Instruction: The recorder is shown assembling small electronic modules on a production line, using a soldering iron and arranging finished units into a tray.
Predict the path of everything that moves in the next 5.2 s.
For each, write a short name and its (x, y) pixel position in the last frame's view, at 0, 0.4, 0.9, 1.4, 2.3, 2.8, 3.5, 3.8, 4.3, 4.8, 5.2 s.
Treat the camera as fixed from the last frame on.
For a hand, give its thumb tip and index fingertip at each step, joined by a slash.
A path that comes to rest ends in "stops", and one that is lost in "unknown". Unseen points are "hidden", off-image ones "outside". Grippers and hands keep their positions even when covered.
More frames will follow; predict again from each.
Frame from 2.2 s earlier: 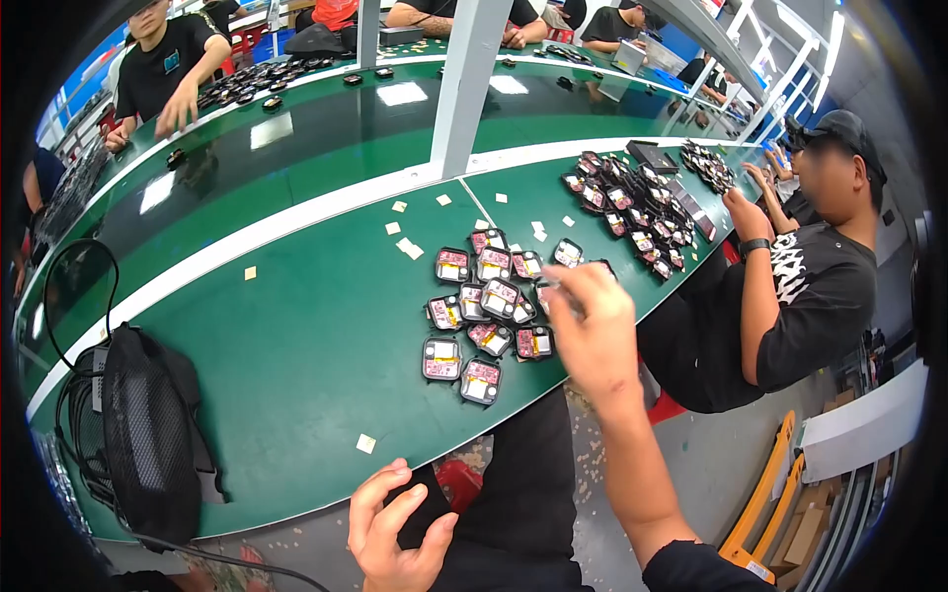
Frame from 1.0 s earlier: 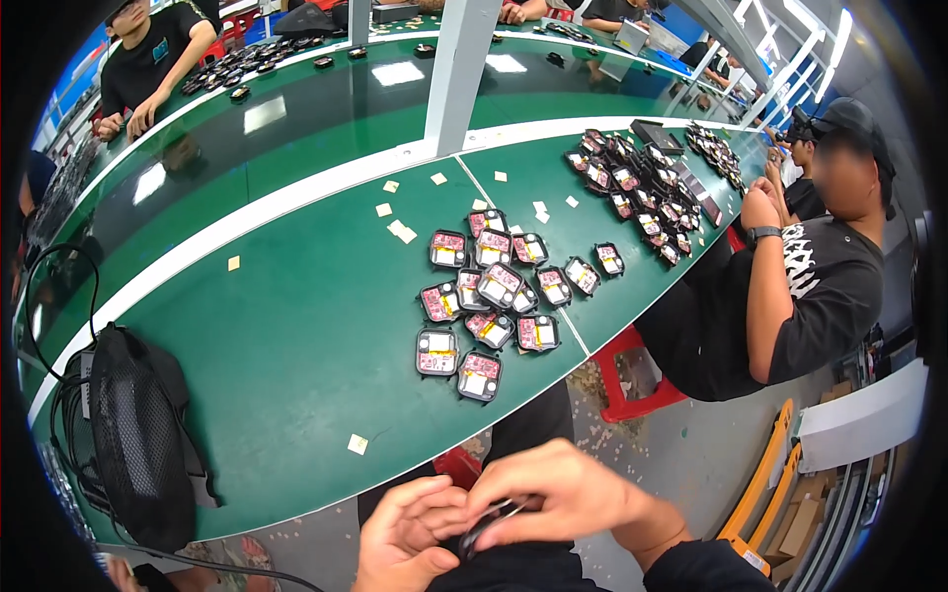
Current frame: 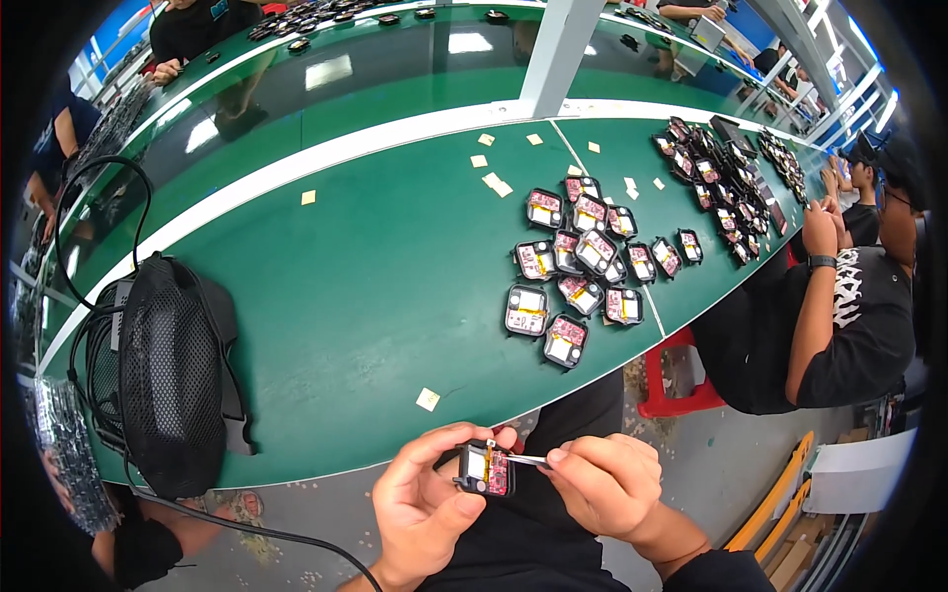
metal tweezers: (527, 460) (521, 454) (521, 455) (517, 450) (518, 449) (512, 452) (670, 310) (672, 251) (685, 302) (653, 350) (558, 489)
black module with pink circuit board: (486, 469) (493, 473) (490, 471) (493, 470) (496, 470) (497, 473) (659, 286) (635, 251) stops
black module with pink circuit board: (667, 258) (667, 258) (667, 258) (667, 258) (667, 258) (667, 258) (667, 258) (667, 265) (667, 276) (634, 345) (508, 481)
left hand: (476, 501)/(459, 421) (491, 504)/(473, 432) (487, 501)/(470, 430) (490, 499)/(470, 427) (497, 497)/(478, 429) (496, 505)/(472, 435) (516, 492)/(496, 461) (513, 502)/(503, 479) (517, 491)/(500, 466) (554, 507)/(533, 461) (527, 515)/(499, 434)
right hand: (540, 463)/(551, 451) (547, 460)/(542, 448) (527, 463)/(542, 452) (530, 455)/(536, 445) (525, 454)/(538, 446) (532, 455)/(531, 443) (659, 312)/(667, 284) (661, 252)/(662, 233) (669, 300)/(677, 281) (619, 374)/(654, 357) (519, 511)/(552, 470)

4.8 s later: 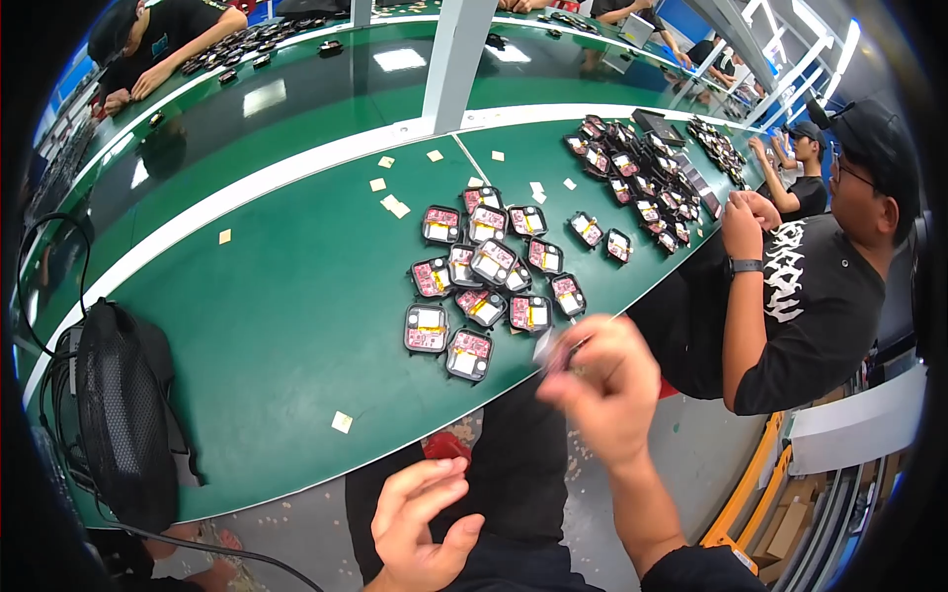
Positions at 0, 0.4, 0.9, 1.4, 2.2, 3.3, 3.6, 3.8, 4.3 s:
metal tweezers: (570, 352) (489, 499) (452, 484) (447, 482) (444, 478) (450, 480) (452, 480) stops
black module with pink circuit board: (551, 349) (437, 494) (425, 501) (437, 501) (430, 501) (438, 501) stops
left hand: (489, 517)/(458, 473) (458, 527)/(422, 449) (464, 527)/(412, 460) (469, 519)/(427, 462) (460, 526)/(414, 455) (462, 526)/(427, 459) (462, 524)/(430, 457) stops
right hand: (538, 380)/(573, 359) (454, 523)/(478, 481) (450, 495)/(451, 470) (456, 487)/(461, 471) (459, 484)/(459, 468) (464, 483)/(467, 468) (465, 482)/(469, 468) stops

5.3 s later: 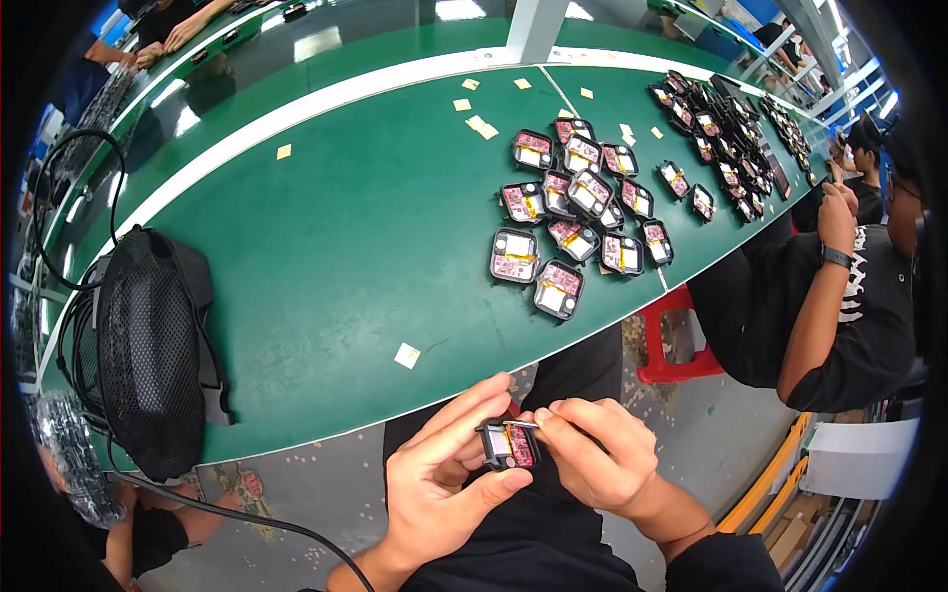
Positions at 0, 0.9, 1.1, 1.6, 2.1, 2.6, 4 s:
metal tweezers: (523, 423) (522, 429) (520, 429) (526, 427) (580, 475) (664, 219) (610, 535)
black module with pink circuit board: (510, 445) (505, 450) (505, 449) (499, 449) (552, 460) hidden (638, 188)
black module with pink circuit board: (674, 179) (674, 179) (674, 179) (674, 179) (674, 179) (674, 179) (536, 500)
left hand: (524, 476)/(499, 390) (522, 479)/(501, 398) (525, 476)/(498, 397) (525, 482)/(493, 398) (542, 463)/(536, 445) (547, 483)/(522, 465) (538, 540)/(494, 481)
right hand: (543, 431)/(543, 413) (533, 435)/(541, 418) (533, 436)/(538, 422) (545, 430)/(545, 412) (532, 481)/(538, 442) (653, 212)/(655, 188) (538, 525)/(557, 488)

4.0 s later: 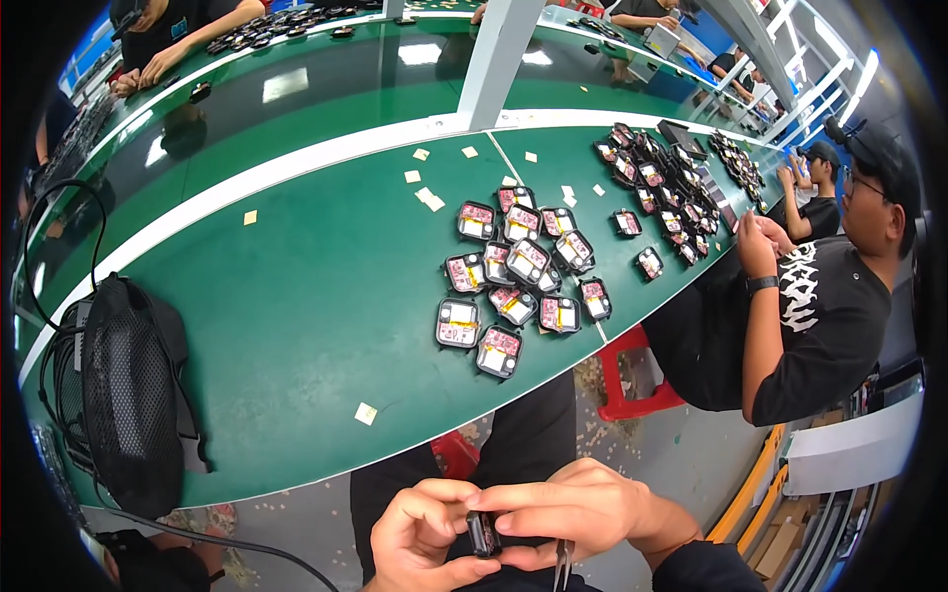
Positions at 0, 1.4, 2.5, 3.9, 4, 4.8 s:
metal tweezers: (564, 562) (472, 479) (473, 478) (633, 285) (632, 287) (551, 541)
black module with pink circuit board: (483, 533) (437, 496) (440, 498) (621, 268) (618, 263) (605, 265)
black module with pink circuit board: (649, 263) (649, 263) (649, 263) (649, 263) (649, 263) (491, 512)
left hand: (498, 570)/(451, 520) (451, 533)/(426, 456) (451, 531)/(427, 456) (495, 516)/(478, 496) (492, 516)/(476, 495) (491, 545)/(482, 464)
right hand: (497, 557)/(508, 524) (506, 484)/(490, 466) (505, 479)/(490, 467) (635, 292)/(640, 275) (627, 290)/(631, 273) (498, 534)/(510, 478)

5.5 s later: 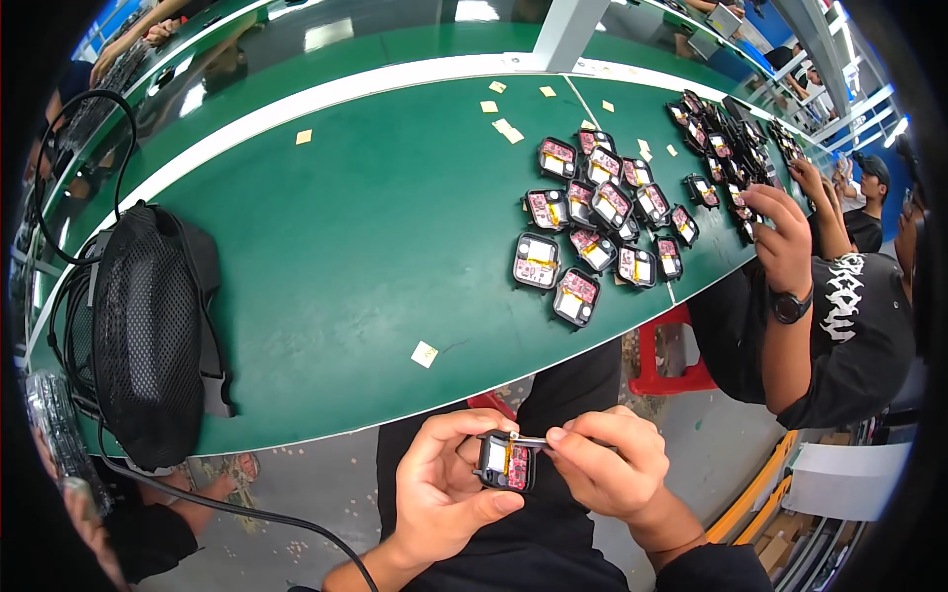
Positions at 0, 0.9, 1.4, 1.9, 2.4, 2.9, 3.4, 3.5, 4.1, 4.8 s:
metal tweezers: (532, 441) (535, 437) (535, 434) (545, 427) (537, 430) (545, 428) (544, 429) (543, 429) (533, 434) (530, 435)
black module with pink circuit board: (507, 463) (514, 456) (518, 453) (523, 445) (524, 448) (530, 446) (529, 446) (530, 446) (519, 451) (511, 455)
left hand: (519, 508)/(481, 419) (531, 497)/(490, 418) (536, 487)/(493, 417) (540, 483)/(502, 408) (540, 486)/(504, 414) (544, 484)/(508, 409) (545, 482)/(506, 413) (546, 483)/(507, 416) (534, 483)/(495, 419) (525, 488)/(490, 419)
right hand: (545, 443)/(551, 436) (557, 438)/(557, 428) (554, 438)/(560, 433) (562, 431)/(568, 422) (560, 437)/(561, 426) (567, 433)/(570, 423) (570, 435)/(566, 422) (570, 436)/(566, 423) (558, 446)/(553, 430) (557, 441)/(554, 434)

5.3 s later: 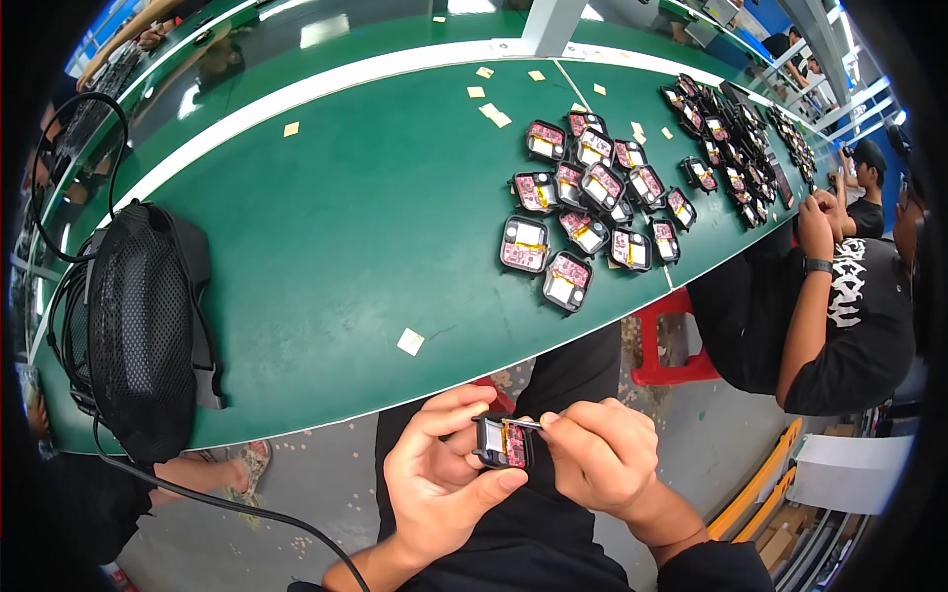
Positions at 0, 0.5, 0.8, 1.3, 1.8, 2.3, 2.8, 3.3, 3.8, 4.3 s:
metal tweezers: (526, 425) (519, 425) (547, 432) (577, 485) (598, 477) (709, 246) (720, 184) (564, 499) (499, 424) (505, 424)
black module with pink circuit board: (504, 443) (502, 444) (506, 453) (567, 477) (587, 468) (690, 206) (666, 156) stops
black module with pink circuit board: (699, 175) (699, 175) (699, 175) (699, 175) (699, 175) (699, 175) (690, 175) (495, 455) (468, 443) (480, 443)
left hand: (521, 481)/(480, 405) (516, 480)/(479, 411) (527, 490)/(480, 424) (554, 483)/(548, 452) (572, 469)/(566, 447) (581, 483)/(569, 437) (553, 470)/(553, 429) (498, 506)/(474, 407) (469, 491)/(435, 391) (486, 491)/(456, 396)
right hand: (554, 431)/(547, 415) (549, 435)/(542, 418) (542, 444)/(548, 423) (534, 506)/(558, 471) (553, 478)/(579, 455) (691, 246)/(700, 233) (698, 190)/(709, 178) (500, 495)/(534, 444) (519, 435)/(516, 410) (520, 435)/(526, 416)

